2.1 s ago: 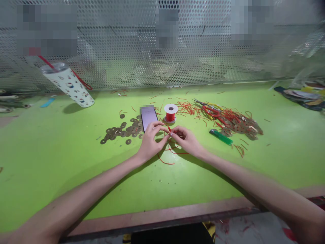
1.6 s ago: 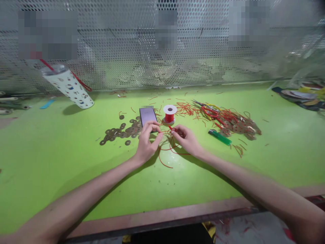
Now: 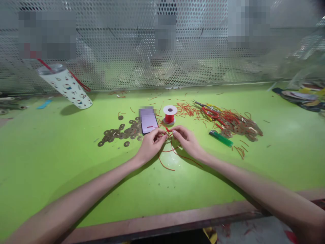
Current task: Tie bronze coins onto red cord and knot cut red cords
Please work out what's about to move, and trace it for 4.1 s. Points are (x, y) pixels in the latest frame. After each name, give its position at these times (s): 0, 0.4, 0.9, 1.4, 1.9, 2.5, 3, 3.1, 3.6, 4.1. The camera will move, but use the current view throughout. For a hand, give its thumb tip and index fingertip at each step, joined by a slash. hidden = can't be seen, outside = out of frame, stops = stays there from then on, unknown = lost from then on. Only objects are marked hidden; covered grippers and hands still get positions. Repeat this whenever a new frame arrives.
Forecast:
left hand: (168, 136)/(167, 137) (167, 136)/(167, 136) (168, 135)/(167, 134) (169, 136)/(165, 137) (169, 136)/(166, 137) (169, 134)/(168, 138) (166, 133)/(167, 133) (166, 132)/(166, 132) (163, 130)/(164, 132) (169, 137)/(168, 127)
right hand: (173, 132)/(170, 133) (171, 134)/(169, 134) (173, 132)/(171, 133) (175, 128)/(174, 129) (178, 131)/(173, 126) (173, 132)/(172, 132) stops

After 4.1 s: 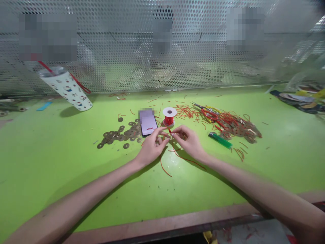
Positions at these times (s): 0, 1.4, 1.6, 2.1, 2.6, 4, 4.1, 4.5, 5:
knotted red cord: (171, 134) (169, 135) (169, 135) (168, 134) (170, 131) (168, 132) (169, 132) (167, 131) (165, 130)
left hand: (169, 138)/(168, 129) (166, 137)/(161, 125) (166, 134)/(164, 130) (168, 135)/(168, 136) (170, 133)/(170, 135) (173, 133)/(169, 134) (172, 132)/(168, 133) (170, 129)/(167, 131) (168, 127)/(165, 130)
right hand: (172, 134)/(172, 135) (171, 136)/(171, 138) (171, 136)/(171, 138) (171, 133)/(170, 135) (172, 131)/(171, 134) (172, 130)/(173, 134) (171, 134)/(172, 137) (164, 154)/(162, 155) (158, 178)/(156, 174)

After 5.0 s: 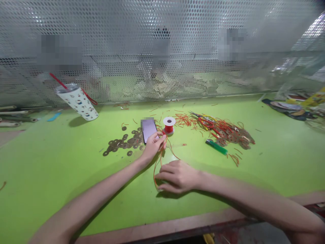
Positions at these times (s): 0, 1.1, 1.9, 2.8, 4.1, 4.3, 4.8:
knotted red cord: (165, 138) (169, 138) (175, 136) (169, 139) stops
left hand: (168, 135)/(165, 138) (170, 139)/(168, 139) (185, 177)/(189, 182) (172, 140)/(170, 140) (172, 142)/(170, 144) stops
right hand: (160, 183)/(158, 180) (169, 141)/(168, 143) (175, 134)/(177, 138) (168, 142)/(169, 146) (172, 141)/(175, 135) (171, 141)/(174, 137) (171, 142)/(171, 142)

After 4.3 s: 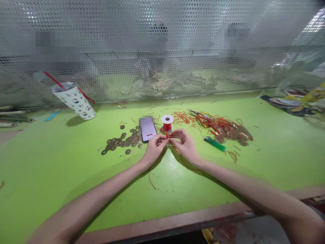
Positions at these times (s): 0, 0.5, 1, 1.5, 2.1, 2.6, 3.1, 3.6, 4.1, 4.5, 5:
left hand: (170, 140)/(169, 142) (170, 140)/(168, 142) (170, 139)/(168, 143) (170, 140)/(168, 142) (170, 140)/(168, 142) (170, 140)/(168, 143) (172, 141)/(169, 143) (175, 142)/(170, 144) (176, 147)/(172, 147) (174, 147)/(172, 147) (174, 145)/(171, 146)
right hand: (170, 139)/(172, 135) (170, 140)/(169, 140) (171, 142)/(168, 141) (171, 143)/(170, 142) (172, 142)/(172, 141) (179, 135)/(176, 134) (176, 138)/(173, 134) (172, 139)/(171, 136) (172, 140)/(171, 142) (172, 139)/(174, 145) (172, 136)/(176, 143)

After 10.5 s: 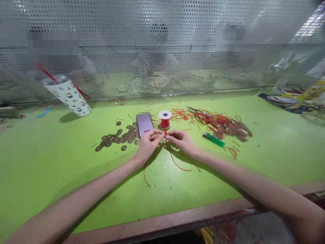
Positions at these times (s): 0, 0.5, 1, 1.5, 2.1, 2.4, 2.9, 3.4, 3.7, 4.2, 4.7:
left hand: (166, 134)/(165, 136) (167, 137)/(167, 140) (172, 141)/(167, 140) (169, 135)/(169, 135) (168, 134)/(169, 136) (172, 140)/(169, 137) (170, 139)/(168, 136) (168, 135)/(166, 135) (168, 135)/(166, 134) (165, 134)/(166, 135) (168, 135)/(168, 134)
right hand: (165, 136)/(166, 138) (168, 132)/(171, 135) (168, 133)/(171, 135) (166, 136)/(167, 138) (171, 133)/(171, 128) (171, 133)/(171, 128) (175, 130)/(174, 129) (170, 135)/(168, 132) (167, 138)/(164, 134) (168, 136)/(167, 136) (169, 136)/(167, 136)

